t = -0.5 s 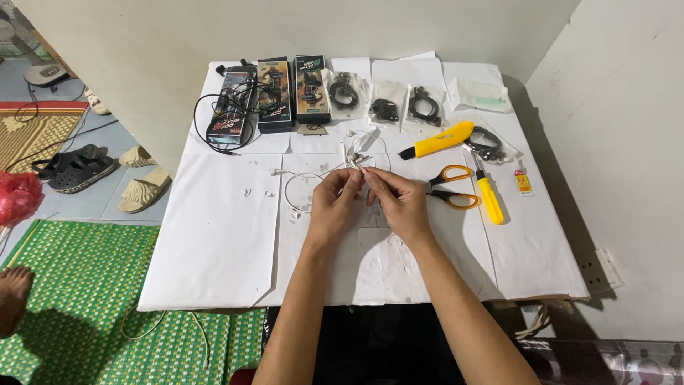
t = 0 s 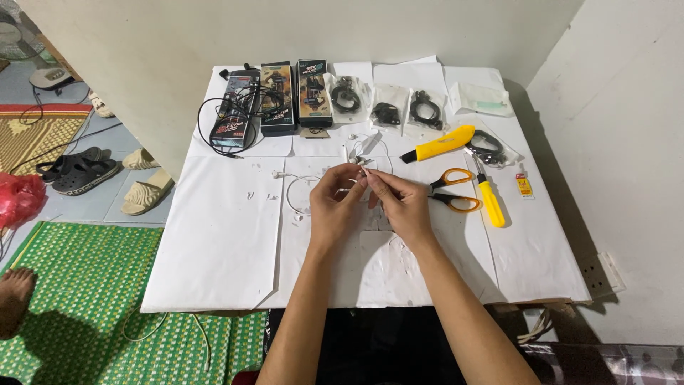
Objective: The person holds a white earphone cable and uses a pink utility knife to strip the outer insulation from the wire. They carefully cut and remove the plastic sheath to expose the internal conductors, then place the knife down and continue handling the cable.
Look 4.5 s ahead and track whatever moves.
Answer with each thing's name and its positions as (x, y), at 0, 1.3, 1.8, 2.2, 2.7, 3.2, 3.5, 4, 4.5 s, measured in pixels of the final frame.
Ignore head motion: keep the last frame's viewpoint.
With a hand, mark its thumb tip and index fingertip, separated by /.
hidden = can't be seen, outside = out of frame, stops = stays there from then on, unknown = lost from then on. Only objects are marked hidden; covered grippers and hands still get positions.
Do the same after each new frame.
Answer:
left hand: (368, 180)/(359, 167) (357, 174)/(357, 173) (368, 180)/(363, 171) (362, 174)/(361, 172) (356, 175)/(362, 177) (351, 178)/(356, 183) (351, 178)/(356, 183) (351, 178)/(354, 184) (325, 153)/(327, 154)

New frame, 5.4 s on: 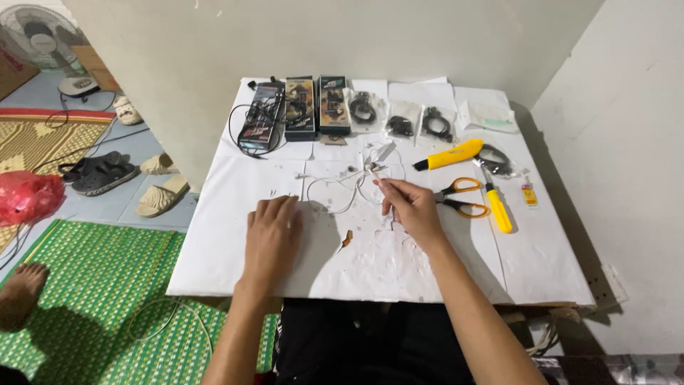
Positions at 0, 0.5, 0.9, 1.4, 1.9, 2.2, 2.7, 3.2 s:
left hand: (295, 214)/(298, 198) (315, 224)/(312, 219) (311, 213)/(309, 217) (281, 203)/(280, 197) (289, 193)/(293, 191) (289, 192)/(293, 184) (284, 191)/(288, 185) (287, 186)/(288, 183)

